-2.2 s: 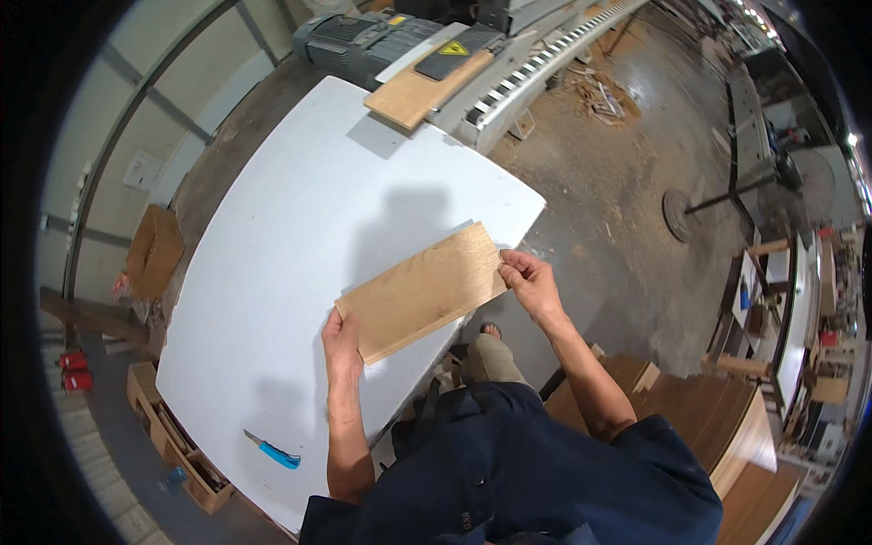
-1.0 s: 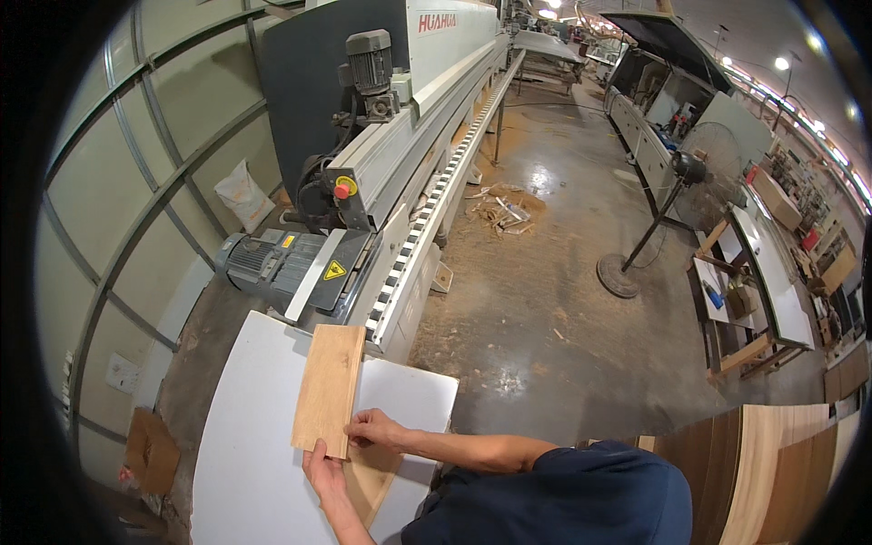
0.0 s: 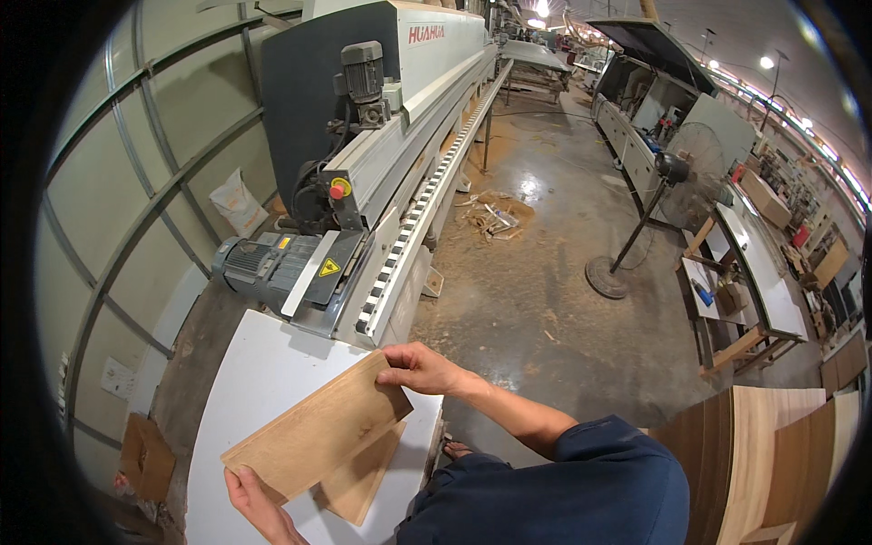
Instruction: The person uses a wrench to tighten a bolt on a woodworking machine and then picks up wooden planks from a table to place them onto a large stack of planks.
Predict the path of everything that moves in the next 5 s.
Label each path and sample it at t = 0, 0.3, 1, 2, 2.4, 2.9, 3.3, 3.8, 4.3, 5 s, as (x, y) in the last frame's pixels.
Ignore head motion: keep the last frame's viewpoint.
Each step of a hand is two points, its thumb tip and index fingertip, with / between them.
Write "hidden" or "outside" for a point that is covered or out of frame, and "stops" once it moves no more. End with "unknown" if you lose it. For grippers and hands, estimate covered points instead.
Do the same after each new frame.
light oak wooden plank: (320, 429) (313, 411) (322, 402) (287, 419) (283, 425) (353, 468) (349, 470) (348, 470) (351, 468) (355, 465)
left hand: (243, 467)/(247, 457) (231, 458)/(234, 443) (238, 444)/(239, 426) (271, 496)/(225, 461) (263, 496)/(226, 471) (318, 505)/(317, 506) (385, 494)/(348, 487) (376, 504)/(336, 504) (382, 488)/(340, 484) unknown
right hand: (379, 379)/(368, 371) (386, 366)/(385, 351) (400, 348)/(401, 336) (392, 354)/(380, 320) (373, 353)/(360, 332) (361, 409)/(370, 401) (382, 484)/(356, 454) (391, 446)/(374, 411) (385, 432)/(376, 401) (369, 400)/(369, 394)

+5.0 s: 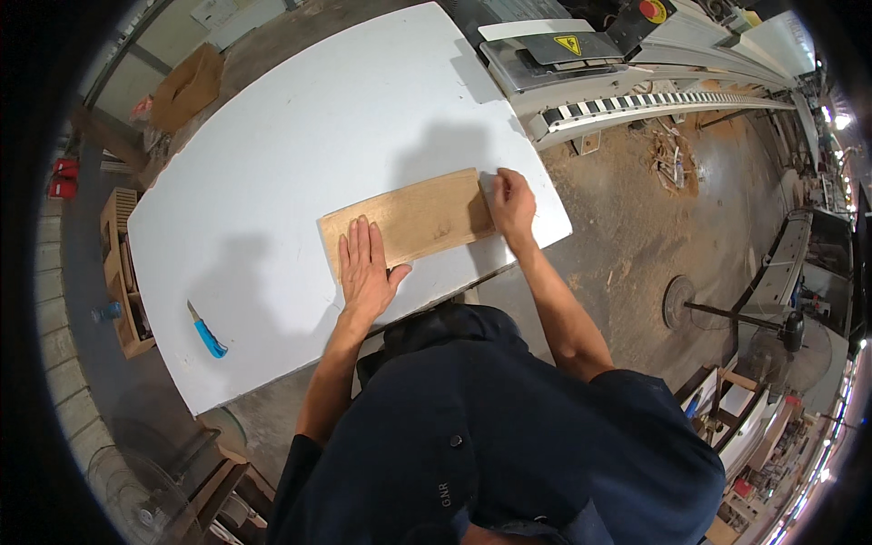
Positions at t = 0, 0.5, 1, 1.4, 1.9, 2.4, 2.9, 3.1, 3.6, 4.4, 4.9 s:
light oak wooden plank: hidden hidden hidden hidden hidden (574, 50) (574, 50) (574, 50) (510, 80) (437, 228) (458, 209)
right hand: (485, 180)/(489, 174) (413, 205)/(440, 161) (501, 185)/(516, 167) (420, 222)/(445, 175) (494, 240)/(499, 205) (498, 237)/(494, 209) (491, 216)/(499, 186) (502, 111)/(495, 117) (476, 139)/(476, 137) (393, 295)/(391, 303) (390, 245)/(398, 195)

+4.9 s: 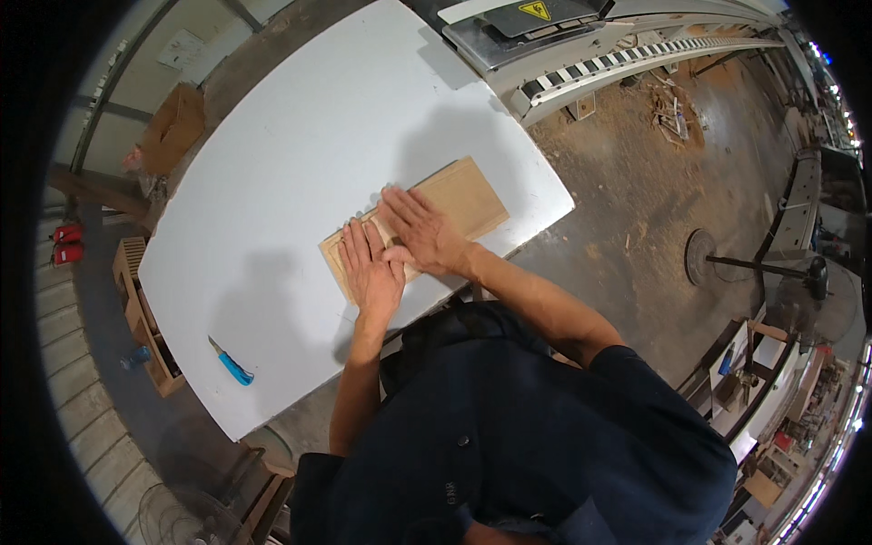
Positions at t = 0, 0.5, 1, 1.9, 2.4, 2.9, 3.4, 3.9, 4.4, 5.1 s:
light oak wooden plank: (417, 228) (417, 224) (404, 234) (396, 241) (393, 242) (399, 238) (399, 237) (401, 235) (409, 234) (407, 231)
left hand: (396, 253)/(369, 225) (404, 250)/(369, 225) (369, 283)/(332, 269) (382, 300)/(342, 271) (368, 299)/(343, 271) (371, 300)/(342, 268) (371, 301)/(342, 272) (353, 285)/(332, 268) (351, 287)/(345, 278) (348, 289)/(340, 281)
right hand: (388, 253)/(388, 201) (477, 156)/(492, 127) (487, 186)/(496, 182) (501, 208)/(502, 202) (493, 235)/(489, 202) (491, 232)/(492, 206) (489, 229)/(491, 206) (477, 204)/(483, 207) (472, 205)/(476, 207) (473, 206)/(476, 204)

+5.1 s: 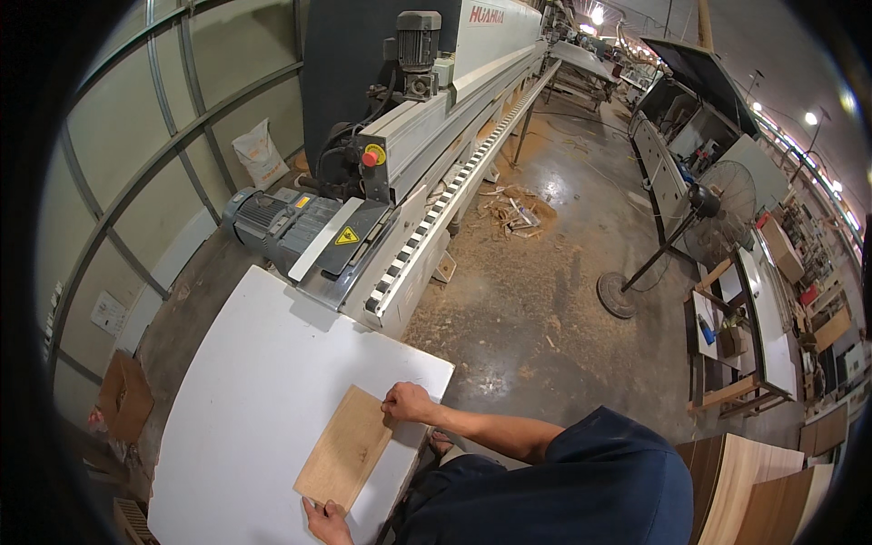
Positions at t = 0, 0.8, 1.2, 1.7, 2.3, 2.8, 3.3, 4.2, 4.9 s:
light oak wooden plank: hidden hidden hidden hidden hidden hidden hidden (378, 224) (334, 267)
left hand: (330, 506)/(321, 503) (340, 466)/(306, 457) (341, 464)/(309, 453) (341, 464)/(309, 454) (343, 464)/(311, 453) (346, 463)/(313, 454) (347, 463)/(313, 453) (349, 462)/(314, 454) (342, 474)/(312, 468)
right hand: (386, 408)/(388, 405) (385, 408)/(390, 403) (385, 409)/(389, 404) (386, 408)/(389, 403) (387, 407)/(390, 403) (390, 406)/(396, 403) (392, 406)/(398, 403) (391, 406)/(398, 407) (333, 300)/(335, 317)

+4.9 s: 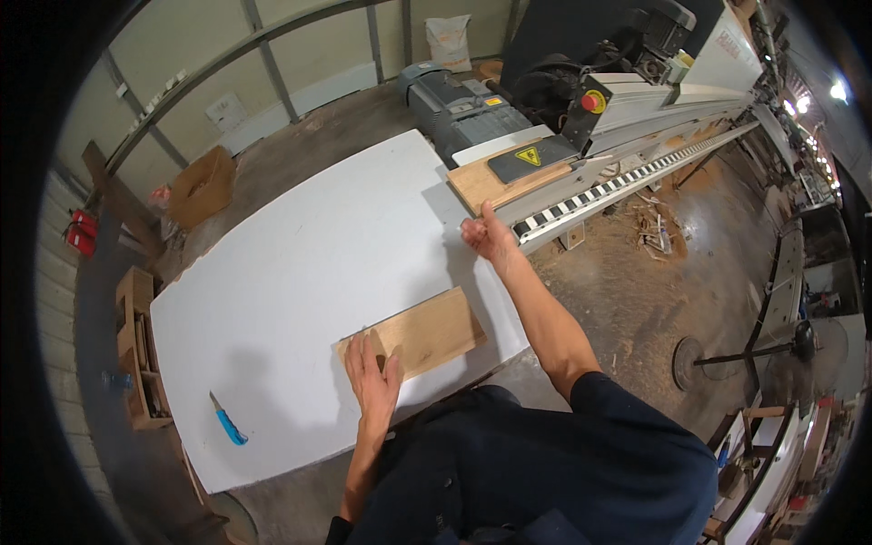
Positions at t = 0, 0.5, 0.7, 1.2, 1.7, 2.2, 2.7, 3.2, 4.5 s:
light oak wooden plank: (507, 174) (461, 239) (431, 287) (417, 342) (426, 333) (433, 325) (424, 327) (400, 340) (388, 360)
left hand: (394, 359)/(370, 337) (409, 319)/(411, 308) (397, 329)/(398, 319) (353, 362)/(358, 352) (383, 365)/(369, 342) (401, 364)/(375, 337) (373, 364)/(341, 354) (359, 363)/(350, 355) (364, 393)/(328, 389)
right hand: (486, 203)/(478, 218) (452, 289)/(450, 293) (430, 347)/(429, 354) (478, 336)/(473, 346) (423, 364)/(425, 343) (452, 334)/(469, 297) (468, 316)/(479, 311) (462, 310)/(470, 307) (438, 293)/(436, 284)

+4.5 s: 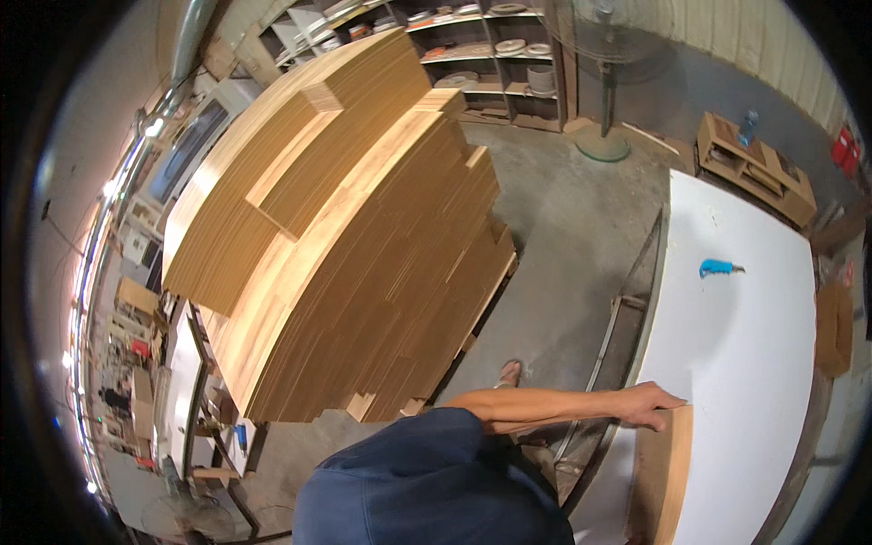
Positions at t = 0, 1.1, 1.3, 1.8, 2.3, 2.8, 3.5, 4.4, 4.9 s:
light oak wooden plank: (662, 480) (265, 185) (268, 171) (272, 150) (276, 139) stops
left hand: (661, 434)/(686, 403) (230, 227)/(236, 238) (230, 215)/(233, 227) (230, 225)/(240, 230) (265, 234)/(249, 226) (270, 210)/(250, 207) (271, 204)/(253, 201) (269, 208)/(244, 214) (435, 244)/(437, 219)
right hand: (642, 536)/(645, 535) (331, 135)/(341, 143) (317, 118)/(327, 132) (345, 127)/(345, 124) (351, 125)/(357, 122) (349, 115)/(357, 116) (349, 113)/(359, 116) (523, 210)/(527, 225) (627, 361)/(630, 370)

